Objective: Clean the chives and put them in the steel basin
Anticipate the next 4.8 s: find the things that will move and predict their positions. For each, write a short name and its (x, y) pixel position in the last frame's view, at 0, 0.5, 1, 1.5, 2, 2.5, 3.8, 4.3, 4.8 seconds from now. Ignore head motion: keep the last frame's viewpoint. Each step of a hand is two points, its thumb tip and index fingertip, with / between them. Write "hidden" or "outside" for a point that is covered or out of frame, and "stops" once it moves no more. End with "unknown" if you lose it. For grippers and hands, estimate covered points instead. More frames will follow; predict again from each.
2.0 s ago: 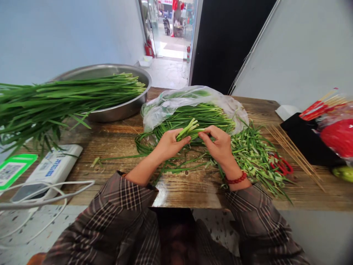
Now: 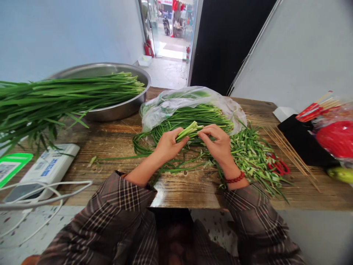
bunch of green chives: (184, 132) (182, 132) (186, 136) (188, 140) (196, 141) (216, 126) outside (308, 117) (93, 47)
left hand: (188, 138)/(184, 141) (187, 136)/(184, 139) (190, 142)/(190, 140) (187, 142)/(187, 142) (193, 142)/(194, 139) (169, 131)/(174, 130) (154, 107)/(158, 99) (352, 151)/outside (142, 41)/(148, 38)
right hand: (200, 134)/(198, 137) (215, 126)/(213, 135) (197, 135)/(195, 137) (203, 141)/(204, 115) (200, 133)/(190, 132) (296, 95)/(273, 114) unknown

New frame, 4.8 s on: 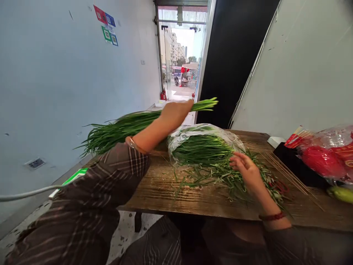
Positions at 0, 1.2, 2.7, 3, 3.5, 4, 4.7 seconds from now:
left hand: (186, 110)/(187, 107) (200, 149)/(201, 140) (138, 150)/(138, 143) (138, 151)/(138, 145) stops
right hand: (235, 159)/(234, 154) (238, 179)/(235, 176) (133, 134)/(131, 135) (132, 135)/(131, 136) (133, 137)/(128, 139) (131, 134)/(130, 136) (133, 130)/(133, 132)

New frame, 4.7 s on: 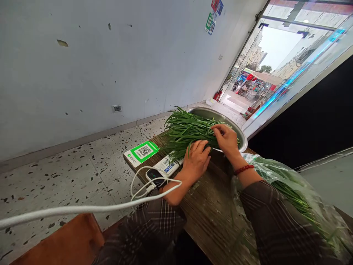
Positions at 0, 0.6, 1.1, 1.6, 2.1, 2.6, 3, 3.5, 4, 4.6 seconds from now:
small bunch of green chives: hidden hidden hidden hidden hidden (313, 223) (320, 234) (307, 226) (304, 218) (307, 223)
left hand: (208, 156)/(211, 149) (209, 157)/(212, 147) (209, 152)/(209, 149) (244, 168)/(245, 163) (316, 224)/(309, 220) (301, 211)/(300, 209) (313, 233)/(311, 234) (309, 234)/(309, 227) (302, 221)/(301, 222) (303, 224)/(306, 226)
right hand: (215, 128)/(211, 129) (247, 187)/(247, 194) (298, 220)/(286, 201) outside (315, 230)/(311, 225) (351, 237)/(341, 229) outside/(343, 233) (331, 232)/(322, 223) (339, 234)/(318, 223) (314, 235)/(305, 219)

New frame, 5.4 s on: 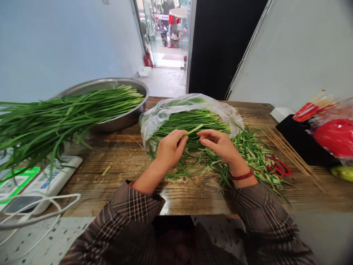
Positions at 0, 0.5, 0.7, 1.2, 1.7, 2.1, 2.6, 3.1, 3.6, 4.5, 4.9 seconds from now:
small bunch of green chives: (190, 132) (186, 130) (163, 121) (142, 122) (172, 129) (174, 131) (173, 132) (159, 127) (167, 134) (175, 145) (164, 140)
single long chive leaf: hidden hidden hidden hidden (209, 143) (189, 136) (188, 138) (182, 133) (252, 109) (202, 156) (180, 145)
left hand: (186, 138)/(188, 135) (184, 136)/(184, 137) (166, 123)/(167, 123) (149, 120)/(149, 121) (179, 131)/(182, 135) (186, 134)/(186, 132) (186, 134)/(186, 136) (173, 127)/(167, 131) (171, 127)/(171, 131) (185, 134)/(186, 134) (168, 122)/(166, 126)
right hand: (200, 141)/(196, 136) (212, 128)/(209, 131) (195, 141)/(194, 148) (197, 141)/(195, 146) (209, 128)/(207, 134) (199, 137)/(195, 140) (195, 141)/(191, 140) (199, 138)/(192, 138) (240, 117)/(231, 121) (190, 152)/(181, 150) (192, 146)/(183, 145)

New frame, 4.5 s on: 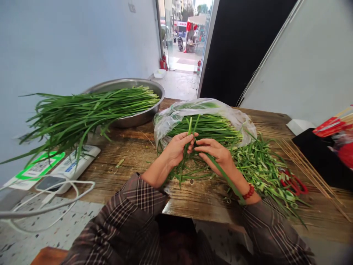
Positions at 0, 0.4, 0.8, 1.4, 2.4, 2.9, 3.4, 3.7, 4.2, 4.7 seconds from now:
small bunch of green chives: (186, 146) (177, 140) (168, 137) (172, 135) (193, 136) (184, 129) (197, 141) (190, 136) (191, 137) (196, 141)
single long chive leaf: (212, 160) (191, 147) (188, 138) (188, 138) hidden hidden hidden hidden hidden hidden
left hand: (198, 136)/(198, 137) (182, 124)/(180, 127) (168, 118)/(167, 122) (172, 118)/(170, 123) (192, 138)/(194, 138) (190, 129)/(194, 129) (200, 143)/(197, 149) (197, 137)/(195, 140) (197, 137)/(199, 136) (199, 142)/(198, 147)
right hand: (201, 154)/(193, 152) (204, 149)/(194, 147) (202, 159)/(195, 157) (196, 161)/(190, 160) (225, 134)/(221, 127) (220, 135)/(217, 137) (234, 130)/(227, 134) (239, 132)/(236, 134) (229, 134)/(225, 133) (225, 135)/(220, 138)

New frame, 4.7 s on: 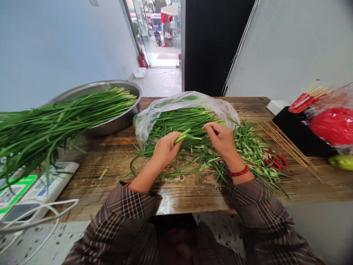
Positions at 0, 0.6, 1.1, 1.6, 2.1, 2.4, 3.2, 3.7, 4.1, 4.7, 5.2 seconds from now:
small bunch of green chives: (180, 138) (183, 141) (169, 138) (171, 135) (174, 135) (173, 135) (180, 138) (184, 140) stops
left hand: (183, 139)/(182, 143) (188, 144)/(189, 136) (171, 135)/(171, 125) (176, 134)/(176, 126) (179, 133)/(181, 133) (179, 133)/(181, 132) (186, 139)/(180, 146) (189, 142)/(182, 149) (189, 142)/(186, 149) (186, 145)/(186, 143) (188, 144)/(185, 148)
right hand: (206, 128)/(202, 131) (196, 134)/(195, 139) (211, 127)/(214, 124) (216, 124)/(210, 129) (215, 137)/(214, 138) (211, 133)/(210, 134) (207, 135)/(205, 134) (206, 126)/(205, 128) (196, 137)/(198, 126) (195, 135)/(196, 131) (199, 130)/(195, 132)

